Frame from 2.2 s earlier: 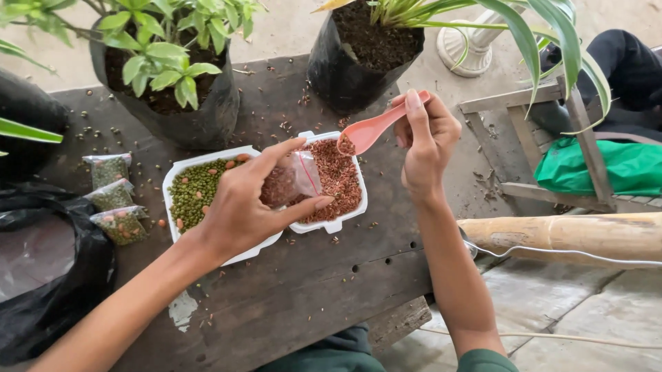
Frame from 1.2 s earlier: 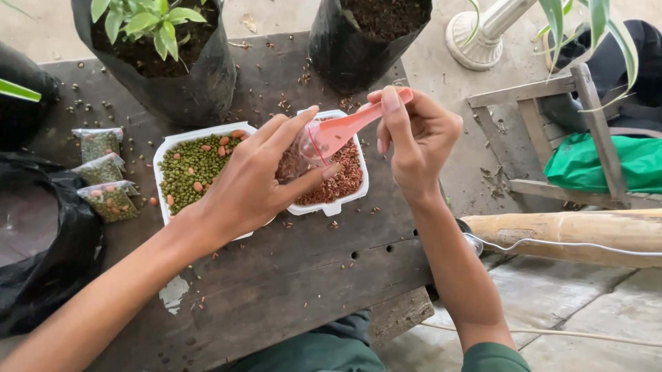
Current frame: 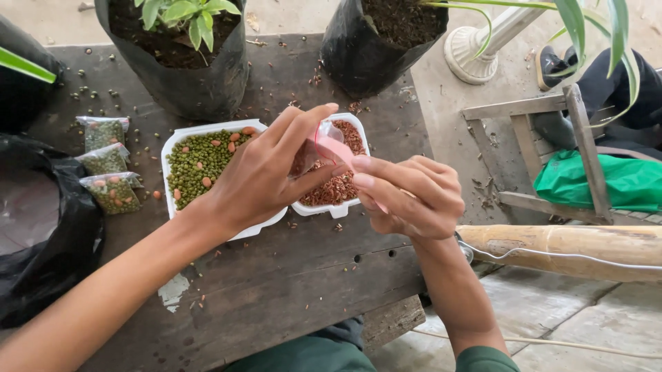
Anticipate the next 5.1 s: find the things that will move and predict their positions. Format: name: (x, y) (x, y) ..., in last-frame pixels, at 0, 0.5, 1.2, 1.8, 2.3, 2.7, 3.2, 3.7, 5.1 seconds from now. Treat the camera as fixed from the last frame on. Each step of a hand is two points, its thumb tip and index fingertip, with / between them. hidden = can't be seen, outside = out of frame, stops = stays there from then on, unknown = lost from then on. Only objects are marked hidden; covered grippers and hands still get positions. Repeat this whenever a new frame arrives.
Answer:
pink plastic spoon: (345, 156) (359, 136) (389, 123) (381, 123) (366, 127) (354, 131) (404, 118) (409, 122) (390, 113)
small clear zip bag of red rice: (314, 151) (309, 144) (311, 145) (280, 132) (269, 127) (275, 131) (315, 149) (343, 144) (320, 121)
left hand: (340, 169)/(334, 109) (334, 156)/(324, 107) (334, 163)/(318, 113) (280, 100)/(322, 99) (250, 77)/(314, 94) (262, 84)/(317, 99) (342, 170)/(337, 135) (368, 170)/(337, 144) (348, 141)/(335, 107)
right hand: (369, 189)/(359, 181) (387, 171)/(379, 159) (443, 119)/(416, 128) (408, 90)/(392, 97) (391, 91)/(374, 101) (376, 97)/(360, 105) (444, 80)/(417, 89) (456, 87)/(427, 96) (425, 91)/(407, 91)

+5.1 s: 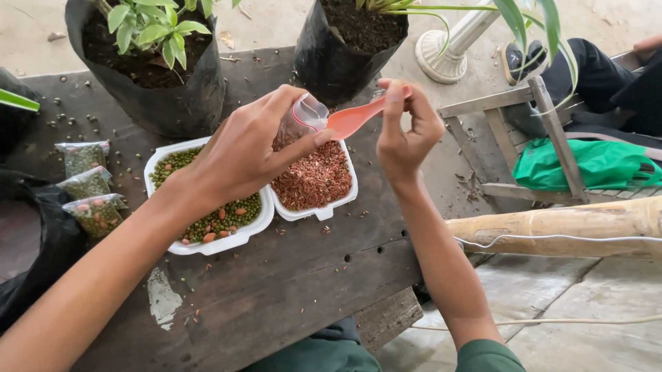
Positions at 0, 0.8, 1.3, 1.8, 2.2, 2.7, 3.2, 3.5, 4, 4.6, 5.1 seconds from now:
pink plastic spoon: (365, 112) (359, 115) (367, 132) (360, 126) (375, 120) (346, 148) (373, 118) (392, 96) (362, 110) (346, 126) (362, 118)
small clear zip bag of red rice: (299, 123) (301, 128) (299, 128) (300, 138) (307, 156) (311, 157) (307, 141) (296, 122) (284, 125) (274, 123) (295, 120)
left hand: (327, 139)/(312, 110) (330, 144)/(312, 119) (327, 145)/(309, 118) (326, 159)/(305, 144) (328, 178)/(300, 157) (340, 175)/(329, 139) (343, 165)/(317, 138) (329, 133)/(303, 137) (287, 72)/(325, 116) (280, 77)/(312, 115) (329, 136)/(313, 140)
right hand: (395, 88)/(379, 89) (380, 87)/(371, 95) (384, 88)/(372, 102) (378, 87)/(361, 95) (405, 80)/(381, 88) (368, 135)/(357, 125) (417, 117)/(404, 103) (442, 84)/(422, 74) (385, 84)/(372, 86) (357, 96)/(349, 97) (390, 82)/(373, 89)

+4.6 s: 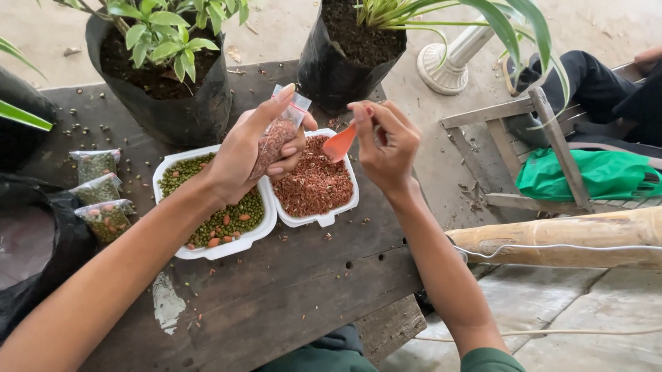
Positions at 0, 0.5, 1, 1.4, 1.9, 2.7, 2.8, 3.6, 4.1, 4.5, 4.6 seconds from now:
pink plastic spoon: (346, 136) (362, 129) (375, 129) (348, 145) (356, 125) (356, 109) (358, 107) (360, 141) (340, 143) (370, 130) (374, 130)
small clear zip bag of red rice: (277, 133) (298, 131) (316, 165) (311, 157) (311, 143) (319, 131) (320, 132) (286, 136) (290, 142) (296, 147) (296, 148)
left hand: (283, 90)/(314, 126) (330, 146)/(315, 150) (338, 191)/(316, 162) (340, 171)/(315, 152) (345, 163)/(314, 142) (344, 153)/(303, 146) (345, 153)/(311, 146) (305, 157)/(270, 160) (311, 166)/(284, 159) (316, 171)/(266, 169) (313, 171)/(274, 171)
right hand: (357, 108)/(349, 109) (388, 95)/(372, 101) (410, 93)/(388, 99) (364, 138)/(367, 117) (378, 124)/(382, 95) (377, 104)/(366, 96) (384, 100)/(371, 92) (373, 124)/(377, 128) (350, 124)/(343, 133) (377, 112)/(385, 123) (380, 112)/(395, 126)

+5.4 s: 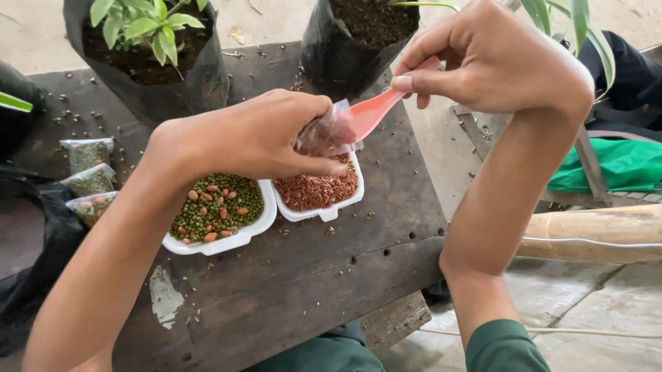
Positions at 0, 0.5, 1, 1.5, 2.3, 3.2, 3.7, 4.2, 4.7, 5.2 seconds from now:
pink plastic spoon: (381, 104) (391, 92) (379, 114) (388, 113) (369, 103) (427, 35) (363, 114) (354, 118) (339, 125) (379, 109)
small clear zip bag of red rice: (326, 132) (286, 101) (309, 46) (306, 95) (330, 127) (337, 99) (293, 94) (287, 109) (294, 120) (310, 154)
left hand: (347, 172)/(323, 150) (293, 143)/(286, 114) (364, 83)/(331, 24) (339, 138)/(323, 117) (363, 160)/(319, 141) (349, 138)/(365, 79) (318, 115)/(325, 81) (320, 110)/(316, 118) (331, 128)/(307, 133) (333, 174)/(302, 169)
right hand: (396, 85)/(401, 94) (410, 74)/(411, 82) (386, 97)/(394, 104) (402, 92)/(407, 100) (385, 88)/(381, 91) outside/(445, 18) (377, 71)/(366, 95) (362, 76)/(359, 104) (345, 89)/(340, 112) (406, 63)/(389, 85)

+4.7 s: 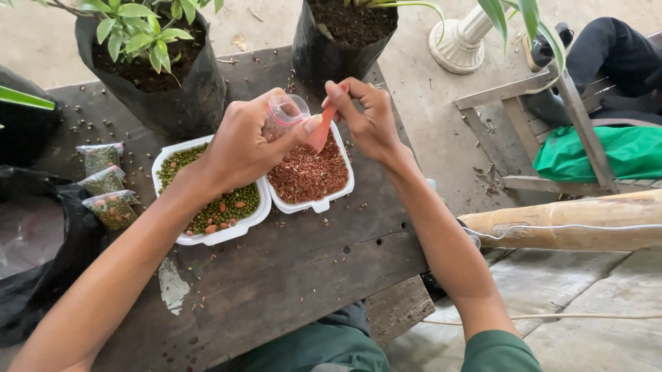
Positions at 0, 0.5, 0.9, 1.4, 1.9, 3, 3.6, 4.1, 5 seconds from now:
pink plastic spoon: (326, 121) (363, 104) (356, 113) (342, 140) (337, 131) hidden (310, 136) stops
small clear zip bag of red rice: (281, 118) (299, 149) (307, 153) (308, 158) (261, 102) (326, 162) (301, 208) (284, 239) (289, 238)
left hand: (316, 123)/(294, 129) (321, 166)/(292, 163) (333, 176)/(305, 155) (321, 180)/(330, 141) (241, 66)/(290, 76) (331, 153)/(367, 111) (310, 218)/(333, 187) (271, 218)/(270, 204) (295, 235)/(290, 230)
right hand: (330, 87)/(327, 109) (385, 61)/(371, 82) (386, 66)/(367, 91) (372, 156)/(360, 146) (346, 109)/(344, 122) (356, 138)/(348, 135) (312, 213)/(314, 210) (292, 228)/(295, 227) (307, 240)/(304, 235)

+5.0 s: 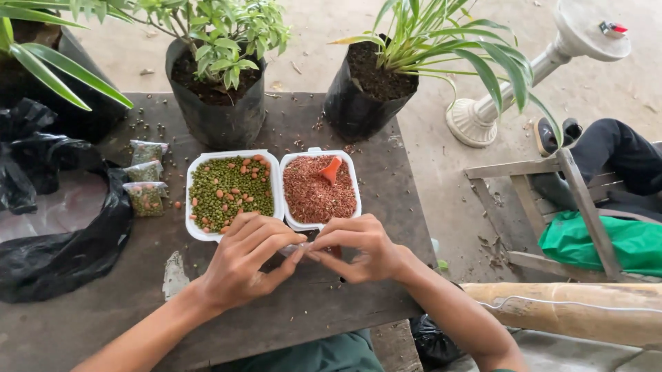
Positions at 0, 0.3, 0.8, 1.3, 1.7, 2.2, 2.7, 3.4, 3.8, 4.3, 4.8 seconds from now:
pink plastic spoon: (331, 169) (331, 169) (331, 169) (331, 169) (331, 169) (331, 169) (331, 169) (331, 169) (331, 169) (327, 169) (346, 160)
small clear zip bag of red rice: (297, 250) (306, 259) (313, 222) (320, 217) (337, 188) (338, 164) (359, 98) (360, 90) (333, 85) (291, 104) (306, 108)
left hand: (303, 248)/(299, 242) (307, 250)/(301, 247) (316, 223)/(305, 210) (332, 194)/(298, 214) (348, 180)/(332, 171) (345, 142)/(335, 152) (387, 154)/(388, 94) (397, 130)/(390, 91) (374, 118)/(357, 71) (326, 136)/(278, 124) (353, 131)/(286, 133)
right hand: (312, 256)/(311, 250) (311, 253)/(312, 248) (321, 216)/(323, 214) (344, 209)/(339, 195) (357, 174)/(356, 166) (357, 152)/(342, 128) (376, 92)/(373, 97) (436, 45)/(406, 84) (365, 120)/(373, 146) (325, 167)/(329, 164) (363, 138)/(366, 154)

